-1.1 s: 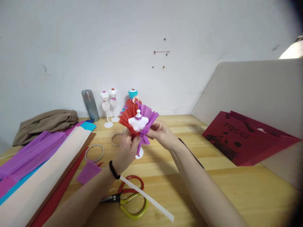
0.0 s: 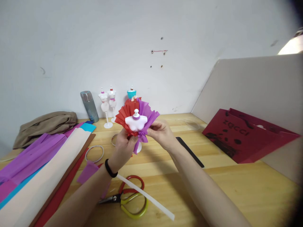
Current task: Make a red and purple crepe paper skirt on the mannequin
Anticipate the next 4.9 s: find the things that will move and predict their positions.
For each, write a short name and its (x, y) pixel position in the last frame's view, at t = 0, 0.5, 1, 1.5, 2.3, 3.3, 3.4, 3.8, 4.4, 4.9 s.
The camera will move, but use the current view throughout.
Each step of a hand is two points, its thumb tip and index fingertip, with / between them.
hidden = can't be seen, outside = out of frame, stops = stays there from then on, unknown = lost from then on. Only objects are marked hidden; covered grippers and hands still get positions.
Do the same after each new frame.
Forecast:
white mini mannequin with pleated red and purple crepe paper: (137, 127) (136, 130) (130, 133) (132, 134) (132, 134) (132, 133) (131, 132) (127, 130) (133, 131) (135, 126)
left hand: (138, 132)/(138, 133) (136, 130)/(140, 125) (127, 130)/(137, 127) (129, 127)/(139, 130) (127, 131)/(137, 138) (127, 131)/(134, 140) (126, 131)/(133, 139) (122, 126)/(131, 135) (133, 127)/(136, 127) (136, 128)/(137, 125)
right hand: (140, 133)/(142, 131) (138, 129)/(139, 131) (146, 119)/(146, 126) (144, 122)/(148, 129) (153, 115)/(152, 115) (158, 114)/(156, 116) (160, 112)/(156, 113) (140, 127)/(143, 128) (139, 128)/(140, 131) (143, 139)/(141, 128)

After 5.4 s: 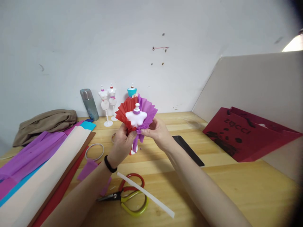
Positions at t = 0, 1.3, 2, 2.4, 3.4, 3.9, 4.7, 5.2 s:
left hand: (139, 129)/(137, 125) (136, 127)/(135, 124) (134, 126)/(134, 123) (134, 126)/(134, 124) (135, 128)/(136, 126) (136, 127)/(136, 127) (138, 129)/(137, 128) (140, 129)/(141, 131)

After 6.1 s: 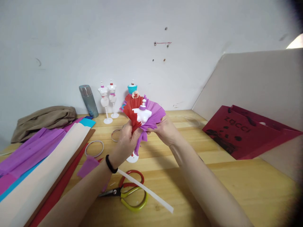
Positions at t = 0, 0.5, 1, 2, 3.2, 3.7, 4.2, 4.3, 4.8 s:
left hand: (142, 125)/(141, 129) (139, 126)/(141, 127) (138, 125)/(140, 126) (137, 120)/(138, 131) stops
right hand: (141, 130)/(147, 127) (140, 126)/(143, 125) (139, 127)/(142, 125) (141, 122)/(142, 123) (139, 124)/(140, 124) (138, 122)/(140, 123) (138, 122)/(139, 124) (138, 122)/(139, 124) (139, 125)/(141, 123)

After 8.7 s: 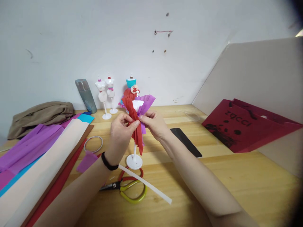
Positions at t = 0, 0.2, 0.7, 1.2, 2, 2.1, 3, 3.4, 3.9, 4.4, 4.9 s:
white mini mannequin with pleated red and purple crepe paper: (137, 118) (137, 118) (138, 119) (139, 118) (139, 116) (139, 116) (139, 116) (139, 118) (133, 116) (103, 102) (106, 108)
thin white paper strip: (145, 183) (145, 183) (145, 183) (145, 183) (145, 183) (145, 183) (145, 183) (145, 183) (145, 183) (144, 183) (143, 177)
left hand: (139, 121)/(130, 122) (140, 120)/(131, 113) (142, 121)/(140, 117) (143, 122)/(141, 118) (142, 122)/(139, 118) (142, 121)/(139, 117) (142, 120)/(143, 118) (146, 121)/(145, 120) (137, 116)/(138, 120) (105, 100)/(107, 101) (112, 105)/(114, 104)
right hand: (137, 117)/(137, 118) (137, 116)/(137, 118) (140, 119)/(138, 118) (140, 117)/(140, 121) (137, 120)/(140, 121) (137, 120)/(141, 121) (138, 119)/(141, 121) (141, 121)/(143, 123) (144, 114)/(141, 115) (129, 177)/(136, 170) (132, 178)/(133, 177)

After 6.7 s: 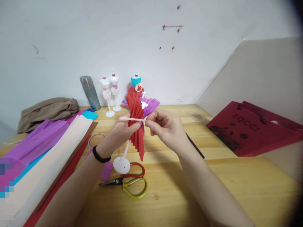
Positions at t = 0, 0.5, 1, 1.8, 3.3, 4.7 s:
thin white paper strip: (143, 120) (143, 125) (140, 123) (141, 126) (140, 123) (142, 122)

